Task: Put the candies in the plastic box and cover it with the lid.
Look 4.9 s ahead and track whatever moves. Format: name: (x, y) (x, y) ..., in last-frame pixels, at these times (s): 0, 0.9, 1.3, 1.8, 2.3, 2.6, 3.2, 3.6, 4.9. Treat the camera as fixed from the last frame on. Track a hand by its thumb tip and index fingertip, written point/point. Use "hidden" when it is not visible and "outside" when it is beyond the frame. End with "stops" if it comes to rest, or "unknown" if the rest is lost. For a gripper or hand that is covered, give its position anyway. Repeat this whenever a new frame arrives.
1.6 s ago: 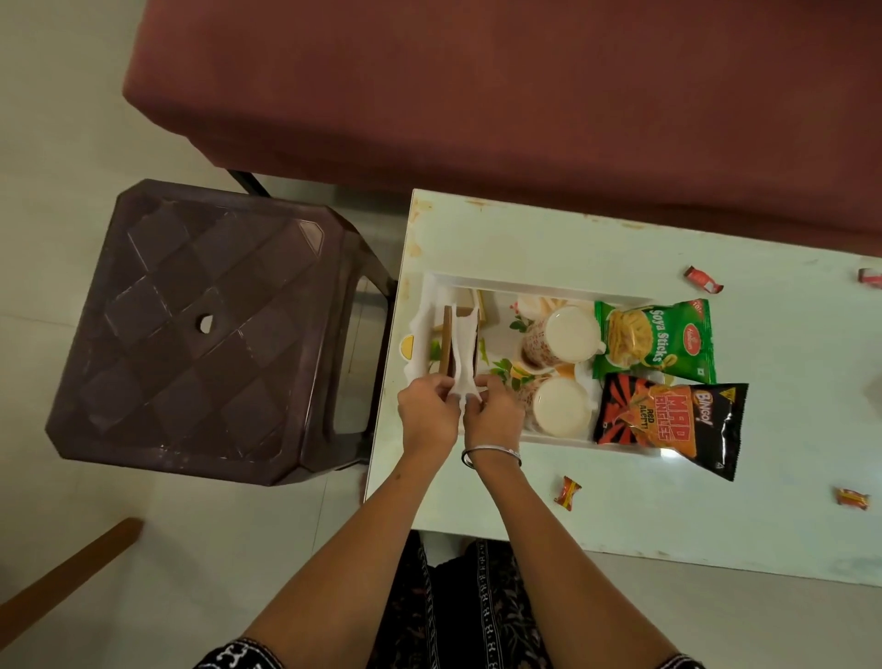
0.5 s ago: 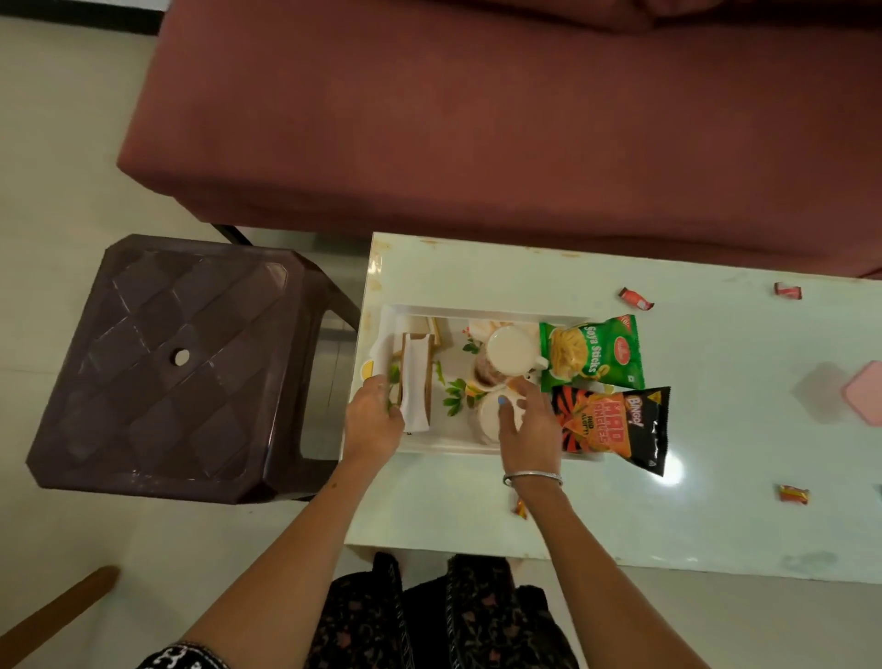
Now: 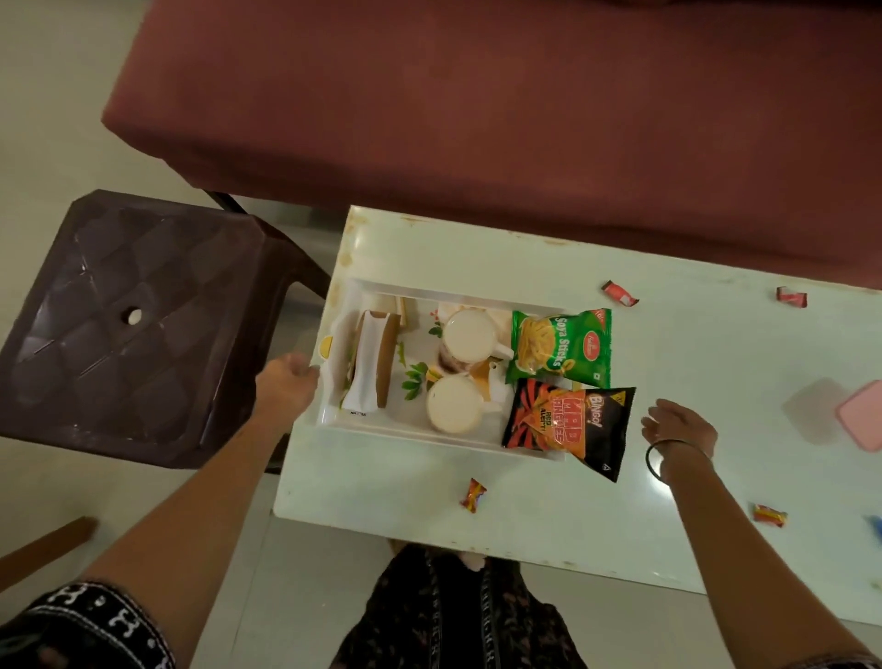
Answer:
white printed serving tray: (444, 368) (444, 368) (466, 390) (572, 398) (629, 398) (628, 397) (625, 401) (633, 402) (633, 402)
left hand: (315, 367)/(311, 371) (330, 353)/(325, 345) (343, 373)/(339, 361) (419, 377)/(430, 364) (472, 380)/(484, 368) (480, 374)/(486, 370) (492, 374)/(484, 374) (499, 366)/(508, 361) outside
right hand: (654, 416)/(649, 406) (597, 389)/(583, 389) (635, 416)/(614, 412) (749, 434)/(738, 437) (799, 422)/(787, 423) (788, 426)/(776, 423) (785, 432)/(770, 426) (795, 445)/(782, 438) (833, 405)/outside

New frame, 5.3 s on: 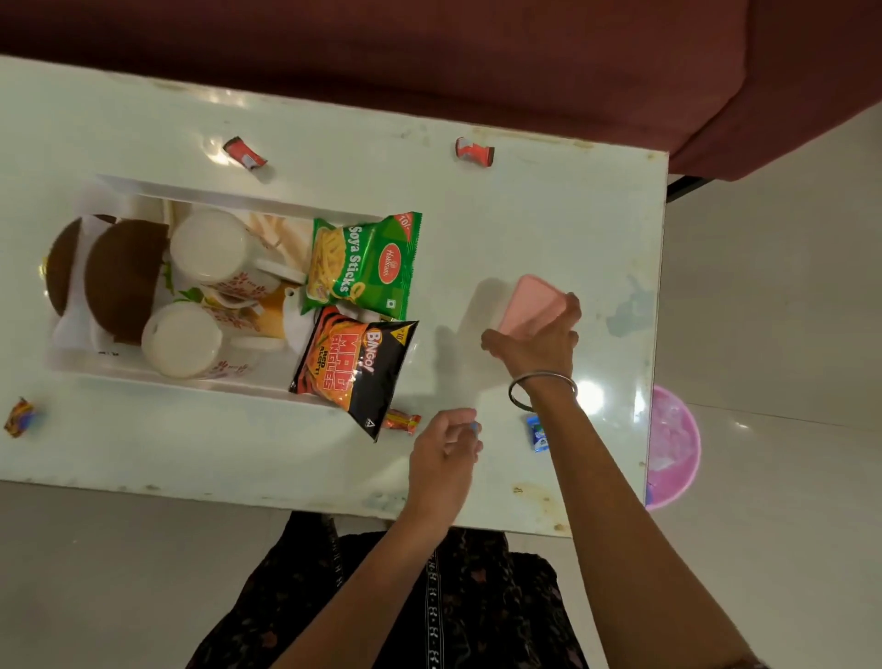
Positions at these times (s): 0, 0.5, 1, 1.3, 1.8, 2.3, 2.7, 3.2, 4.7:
clear plastic box: (524, 316) (485, 352) (491, 371) (493, 387) (490, 390) (492, 362) stops
pink plastic lid: (532, 309) (497, 341) (512, 364) (552, 364) (578, 365) stops
blue wrapped candy: (536, 433) (536, 433) (536, 433) (536, 433) (536, 433) (536, 433) (532, 429) (461, 436) (482, 367)
left hand: (472, 419)/(480, 407) (466, 344)/(484, 357) (481, 355)/(494, 372) (467, 367)/(485, 378) (458, 373)/(494, 388) (444, 425)/(451, 424) (409, 460)/(421, 410) (430, 442)/(437, 424) (68, 431)/(23, 404)
right hand: (487, 339)/(566, 304) (466, 375)/(486, 368) (491, 396)/(499, 406) (523, 393)/(536, 418) (516, 386)/(527, 388) (543, 375)/(556, 370) (501, 443)/(532, 426) (463, 447)/(466, 441) (374, 437)/(394, 413)

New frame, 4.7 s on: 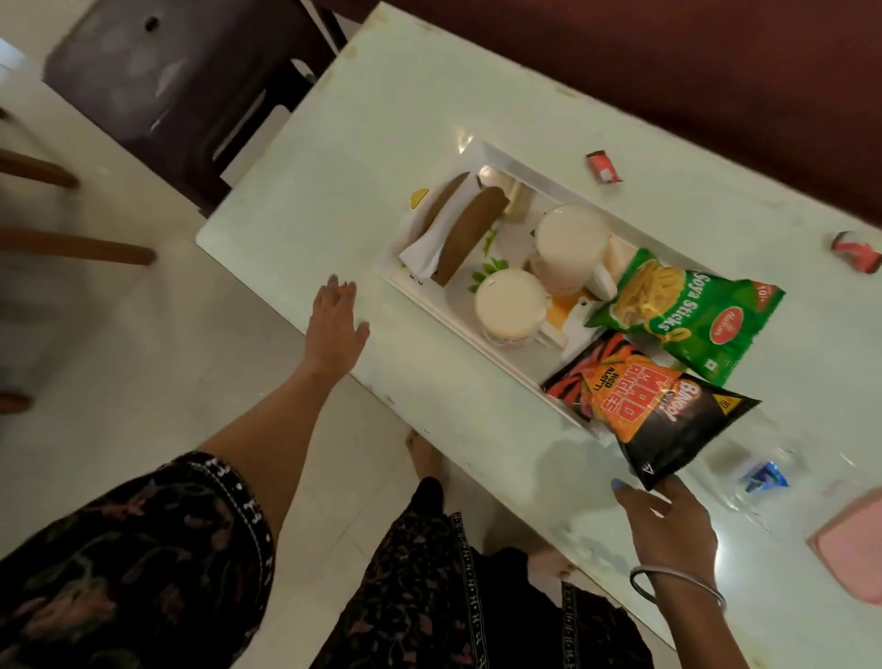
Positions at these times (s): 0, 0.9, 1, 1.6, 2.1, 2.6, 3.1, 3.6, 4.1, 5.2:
clear plastic box: (766, 477) (766, 477) (766, 477) (766, 477) (766, 477) (766, 477) (766, 477) (766, 477) (766, 477) (789, 483)
pink plastic lid: (853, 548) (853, 548) (853, 548) (853, 548) (853, 548) (853, 548) (853, 548) (853, 548) (853, 548) outside
red wrapped candy: (604, 167) (604, 167) (604, 167) (604, 167) (604, 167) (604, 167) (627, 164) (655, 161) (878, 453) hidden
red wrapped candy: (856, 252) (856, 252) (856, 252) (856, 252) (845, 278) (832, 308) (820, 338) (834, 344) (878, 467) hidden
left hand: (362, 323)/(347, 288) (608, 557)/(622, 559) (698, 562)/(715, 565) (794, 530)/(816, 527) (813, 555)/(849, 570) (804, 366)/(850, 362) (613, 176)/(626, 149) (650, 177)/(635, 167) (852, 462)/(866, 474) (780, 473)/(794, 438)
right hand: (616, 479)/(636, 466) (706, 522)/(713, 511) (754, 532)/(762, 522) (869, 371)/outside (817, 275)/(826, 250) (838, 326)/(821, 313) (842, 342)/(832, 320) (855, 344)/(859, 323) outside (821, 509)/outside

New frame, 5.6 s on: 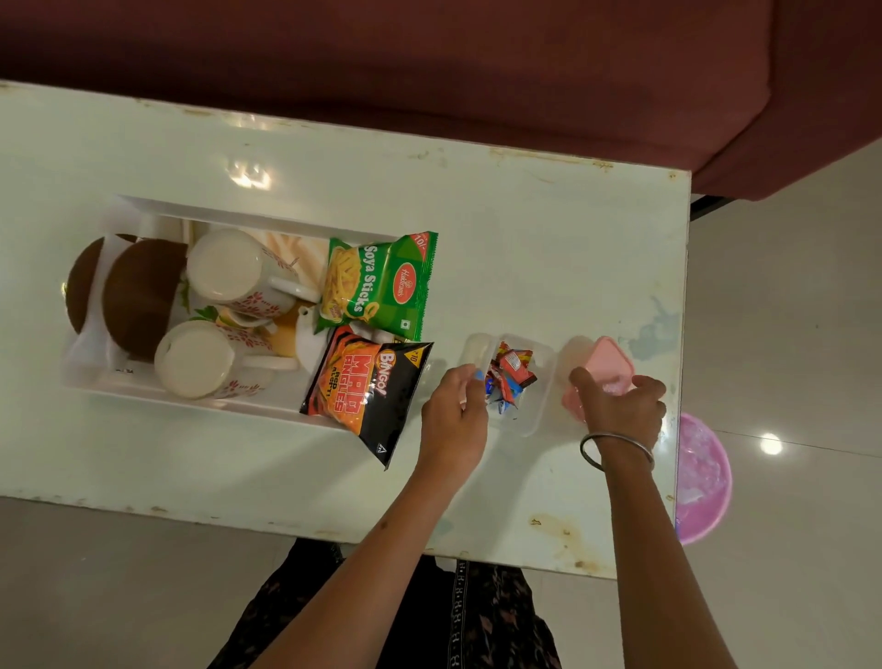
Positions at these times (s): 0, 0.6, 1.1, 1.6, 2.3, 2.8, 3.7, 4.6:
clear plastic box: (513, 383) (512, 384) (507, 390) (501, 412) (499, 415) (496, 416) (529, 429) (480, 360)
pink plastic lid: (601, 372) (519, 374) (510, 383) (500, 411) (499, 408) (498, 402) (530, 448) (476, 347)
blue wrapped candy: (499, 390) hidden hidden hidden hidden hidden (513, 422) hidden
left hand: (474, 377)/(480, 363) (464, 369)/(486, 391) (462, 409)/(477, 388) (477, 451)/(481, 344) (480, 444)/(479, 350) (477, 454)/(475, 348) (469, 453)/(472, 431) (472, 405)/(454, 359)
right hand: (567, 374)/(631, 378) (475, 392)/(549, 373) (469, 411)/(533, 382) (505, 452)/(525, 353) (522, 456)/(520, 359) (525, 456)/(517, 363) (524, 477)/(526, 466) (507, 376)/(506, 372)

